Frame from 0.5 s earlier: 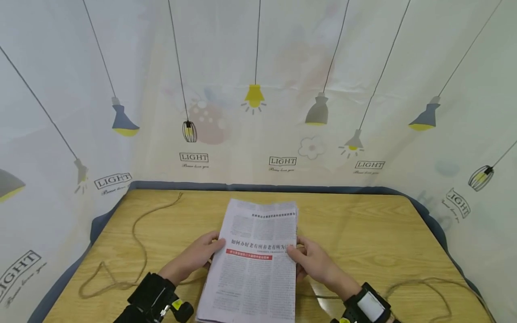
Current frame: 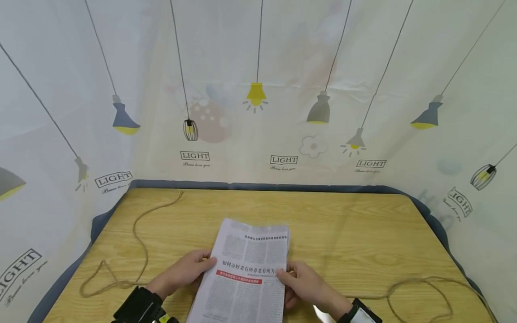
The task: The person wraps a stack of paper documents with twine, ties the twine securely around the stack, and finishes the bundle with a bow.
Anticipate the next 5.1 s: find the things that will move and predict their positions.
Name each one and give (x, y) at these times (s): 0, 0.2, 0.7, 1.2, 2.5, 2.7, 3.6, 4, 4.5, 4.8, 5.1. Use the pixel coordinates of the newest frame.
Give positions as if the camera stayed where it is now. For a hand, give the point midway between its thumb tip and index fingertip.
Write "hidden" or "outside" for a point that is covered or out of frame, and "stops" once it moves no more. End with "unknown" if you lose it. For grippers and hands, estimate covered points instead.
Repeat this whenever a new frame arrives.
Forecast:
stack of folded newspapers: (245, 276) (246, 276) (251, 273) (268, 268) (271, 264) stops
length of brown twine: (142, 284) (142, 284) (154, 281) (176, 273) (186, 269) (187, 269) (215, 266) (215, 266) (215, 266) (208, 268) (208, 269)
left hand: (222, 255) (221, 258) (225, 262) (238, 257) (240, 249) (240, 249) (216, 237) (175, 237) (168, 239) (168, 245) (169, 246)
right hand: (275, 268) (276, 270) (281, 261) (295, 249) (301, 249) (302, 249) (306, 247) (316, 242) (324, 241) stops

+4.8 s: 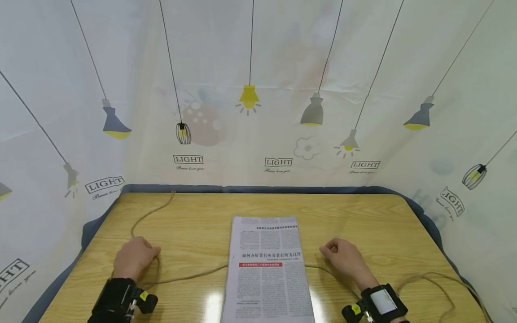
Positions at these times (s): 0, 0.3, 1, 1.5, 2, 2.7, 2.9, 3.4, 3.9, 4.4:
length of brown twine: (202, 274) (202, 274) (204, 274) (200, 280) (209, 287) (217, 243) (249, 246) (263, 247) (282, 246) (298, 241)
left hand: (162, 250) (162, 251) (177, 240) (198, 221) (231, 223) (263, 239) (268, 244) (261, 237) (240, 232) (252, 255)
right hand: (321, 245) (321, 246) (321, 247) (319, 245) (299, 239) (271, 231) (268, 234) (292, 225) (331, 215) (366, 214)

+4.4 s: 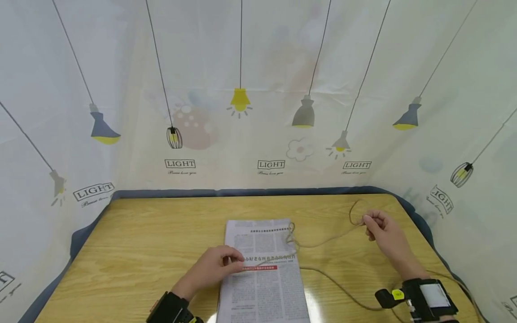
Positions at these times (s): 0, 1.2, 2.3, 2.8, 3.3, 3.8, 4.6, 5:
length of brown twine: (292, 243) (299, 263) (298, 257) (301, 258) (306, 255) (307, 253) (314, 253) (312, 258)
left hand: (246, 258) (247, 260) (244, 259) (245, 258) (244, 256) (246, 253) (306, 254) (308, 251)

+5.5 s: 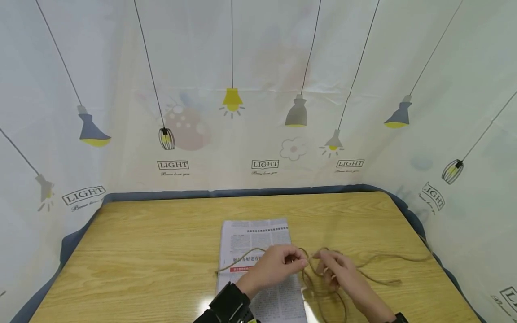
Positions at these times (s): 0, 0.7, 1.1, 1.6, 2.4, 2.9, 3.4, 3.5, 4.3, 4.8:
length of brown twine: (308, 265) (308, 260) (306, 257) (303, 252) (295, 252) (275, 256) (256, 253) stops
left hand: (305, 258) (302, 265) (274, 242) (247, 232) (241, 255) (242, 258) (242, 253) (242, 251) (246, 257) (248, 267)
right hand: (312, 249) (330, 223) (327, 221) (311, 217) (282, 215) (265, 234) (259, 244) stops

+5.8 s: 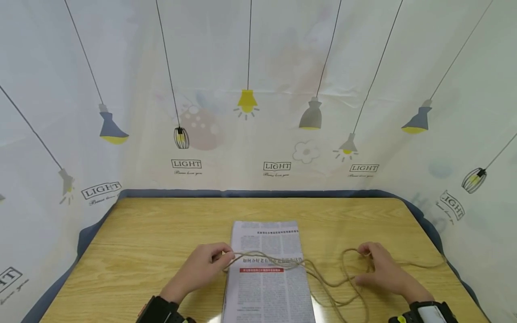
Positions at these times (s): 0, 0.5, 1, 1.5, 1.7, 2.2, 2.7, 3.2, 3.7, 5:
stack of folded newspapers: (267, 272) (267, 272) (267, 272) (267, 272) (267, 272) (267, 272) (267, 272) (267, 272) (267, 272) (284, 268)
left hand: (237, 252) (220, 251) (174, 252) (177, 251) (208, 258) (221, 265) (169, 260) (202, 255) (231, 264) (156, 241)
right hand: (351, 259) (365, 258) (382, 254) (364, 254) (344, 258) (333, 258) (350, 253) (333, 253) (317, 254) (339, 242)

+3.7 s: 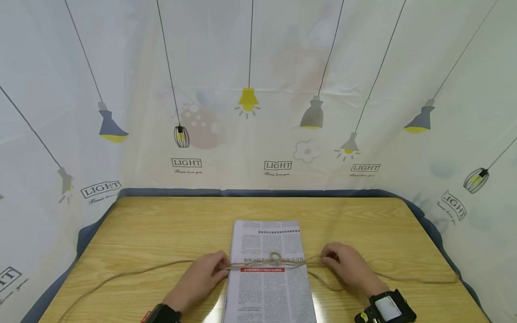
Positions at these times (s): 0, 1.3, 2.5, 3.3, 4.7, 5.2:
stack of folded newspapers: (269, 270) (285, 268) stops
length of brown twine: (273, 263) (282, 254) (289, 257) (288, 260) (285, 258) (282, 257)
left hand: (231, 264) (156, 240) (249, 254) (241, 251) (245, 257) (256, 281)
right hand: (318, 254) (340, 242) (326, 261) (333, 260) (321, 244) (313, 225)

